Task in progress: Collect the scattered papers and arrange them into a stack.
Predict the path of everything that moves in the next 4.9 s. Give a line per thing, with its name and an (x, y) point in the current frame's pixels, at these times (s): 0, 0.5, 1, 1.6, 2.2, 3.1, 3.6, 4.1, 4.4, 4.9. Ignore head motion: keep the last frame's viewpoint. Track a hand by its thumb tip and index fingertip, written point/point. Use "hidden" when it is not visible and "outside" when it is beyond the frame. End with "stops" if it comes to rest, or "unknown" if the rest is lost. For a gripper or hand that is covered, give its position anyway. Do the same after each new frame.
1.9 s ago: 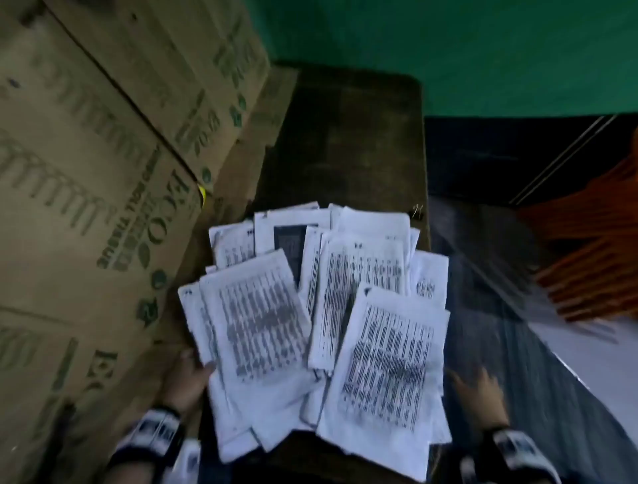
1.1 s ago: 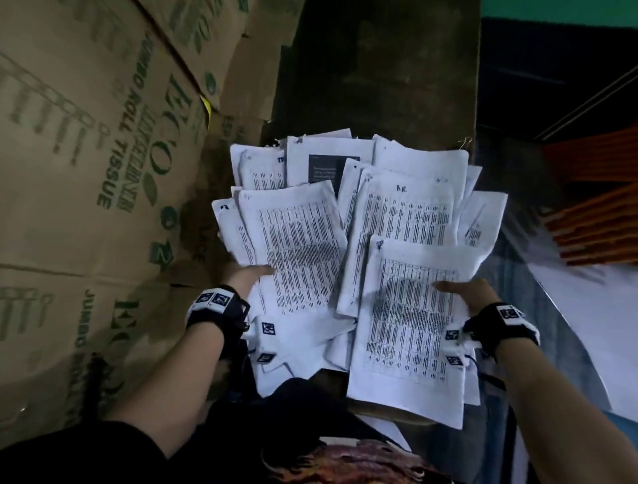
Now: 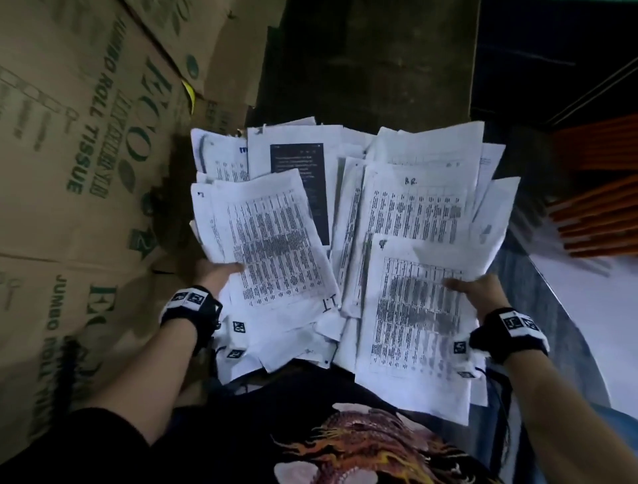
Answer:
stack of printed white papers: (349, 259) (396, 229) (334, 219) (312, 225) (319, 221) (338, 232) (394, 223) (384, 216) (319, 244) (321, 240)
left hand: (246, 263)/(219, 266) (247, 247)/(216, 243) (249, 222)/(243, 231) (241, 210)/(251, 212) (274, 223)/(243, 208) (265, 240)/(237, 230) (263, 244)/(231, 219) (264, 240)/(262, 237) (243, 222)/(260, 228) (286, 248)/(272, 240)
right hand: (443, 284)/(454, 277) (495, 273)/(508, 250) (385, 223)/(395, 212) (349, 225)/(361, 228) (372, 225)/(391, 231) (423, 245)/(440, 248) (530, 232)/(549, 219) (469, 216)/(478, 192) (373, 247)/(383, 235) (365, 247)/(373, 231)

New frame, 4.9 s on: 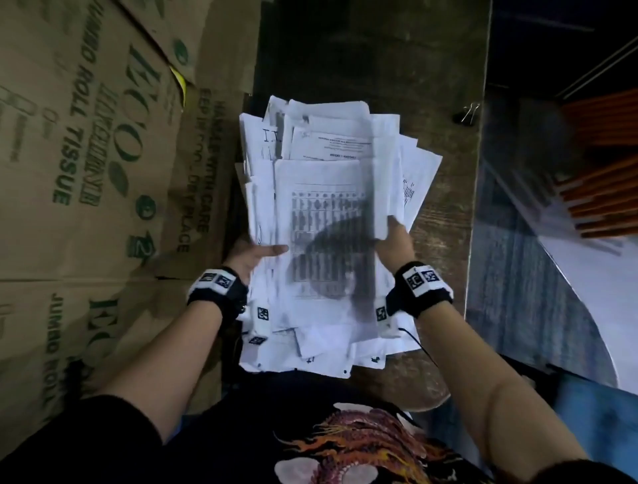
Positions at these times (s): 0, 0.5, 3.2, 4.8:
stack of printed white papers: (329, 237) (340, 226) (425, 57) (431, 60)
left hand: (293, 249)/(277, 240) (301, 244)/(277, 233) (298, 131)/(292, 135) (305, 140)/(296, 122)
right hand: (376, 242)/(384, 225) (377, 239)/(405, 233) (471, 135)/(492, 120) (447, 123)/(471, 114)

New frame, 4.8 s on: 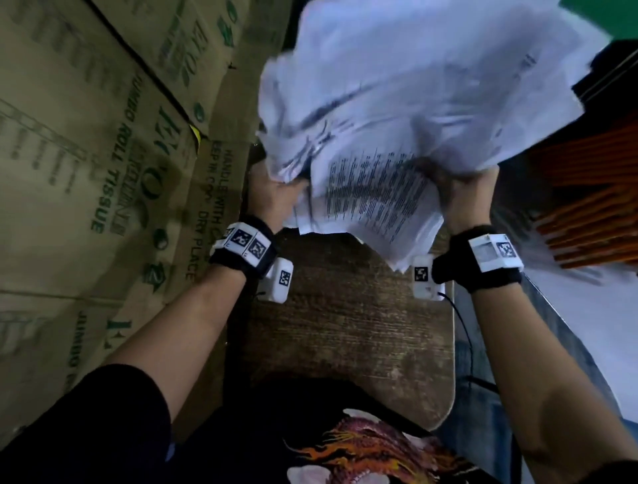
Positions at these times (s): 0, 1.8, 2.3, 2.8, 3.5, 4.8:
stack of printed white papers: (399, 120) hidden (387, 151) (385, 132) (396, 162) (358, 168)

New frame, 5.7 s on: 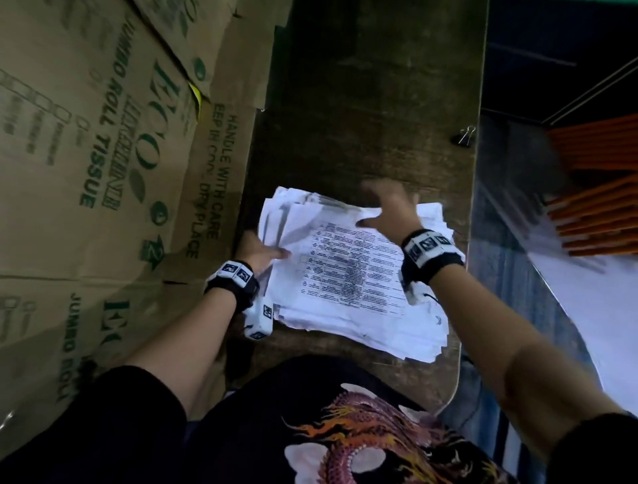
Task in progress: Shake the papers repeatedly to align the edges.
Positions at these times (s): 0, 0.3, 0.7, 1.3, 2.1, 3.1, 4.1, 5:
stack of printed white papers: (351, 274) (351, 273) (349, 281) (358, 277) (366, 216) (374, 195) (366, 205) (366, 200)
left hand: (293, 254)/(269, 242) (298, 263)/(279, 254) (295, 274)/(282, 262) (298, 267)/(282, 254) (298, 230)/(278, 206) (288, 217)/(271, 195) (260, 184)/(245, 204) (272, 211)/(260, 199)
right hand: (359, 224)/(368, 188) (434, 250)/(466, 261) (411, 279)/(425, 278) (425, 284)/(434, 272) (486, 245)/(465, 243) (446, 241)/(454, 214) (448, 221)/(440, 219) (440, 226)/(451, 205)

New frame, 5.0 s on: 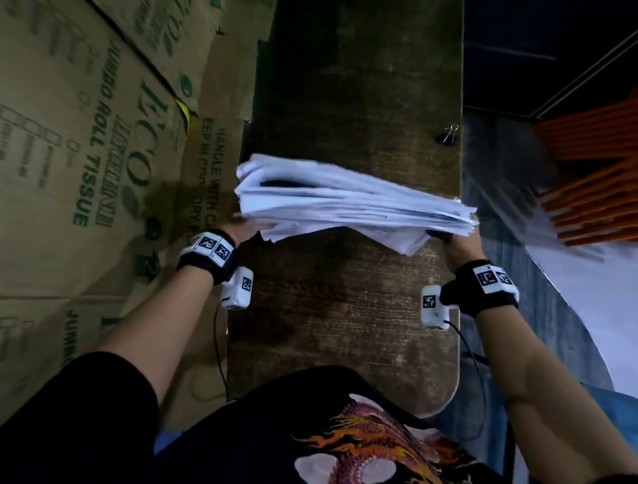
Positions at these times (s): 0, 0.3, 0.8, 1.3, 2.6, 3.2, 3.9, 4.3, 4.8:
stack of printed white papers: (354, 203) (357, 184) (353, 207) (357, 204) (376, 247) (362, 186) (388, 151) (382, 171) (376, 168)
left hand: (263, 219)/(251, 208) (286, 197)/(278, 187) (273, 218)/(263, 208) (259, 221)/(246, 218) (358, 247)/(355, 215) (324, 188)/(310, 181) (326, 174)/(305, 167) (328, 194)/(317, 171) (325, 171)/(318, 146)
right hand: (428, 223)/(437, 202) (413, 220)/(422, 201) (426, 224)/(434, 208) (428, 215)/(440, 205) (403, 207)/(389, 186) (396, 198)/(402, 181) (423, 194)/(433, 180) (438, 201)/(445, 167) (426, 197)/(429, 162)

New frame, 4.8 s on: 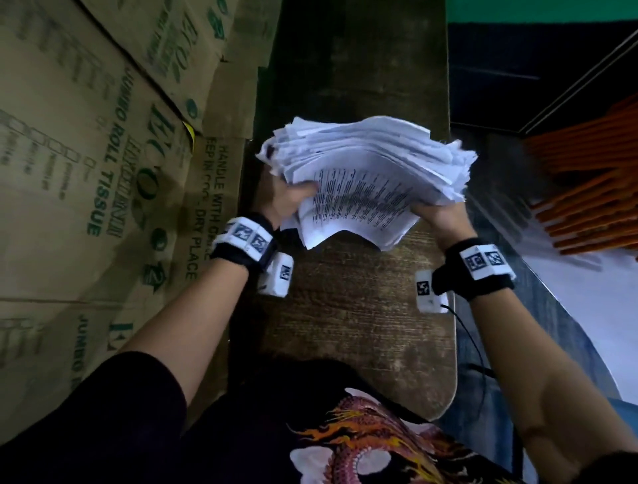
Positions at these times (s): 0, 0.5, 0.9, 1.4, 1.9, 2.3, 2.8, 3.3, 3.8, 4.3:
stack of printed white papers: (367, 178) (372, 192) (371, 186) (358, 217) (335, 280) (332, 276) (330, 276) (331, 275) (333, 272) (339, 273)
left hand: (320, 181)/(313, 159) (312, 188)/(289, 137) (312, 201)/(293, 169) (322, 197)/(305, 172) (316, 242)/(303, 242) (308, 242)/(288, 224) (322, 240)/(327, 200) (320, 239)/(319, 221) (325, 236)/(326, 206) (331, 230)/(330, 206)
right hand: (413, 203)/(416, 172) (431, 209)/(447, 164) (429, 210)/(431, 173) (416, 197)/(431, 164) (365, 196)/(371, 174) (349, 194)/(341, 199) (339, 193)/(340, 192) (347, 194)/(348, 195) (382, 211)/(379, 214) (389, 210)/(382, 212)

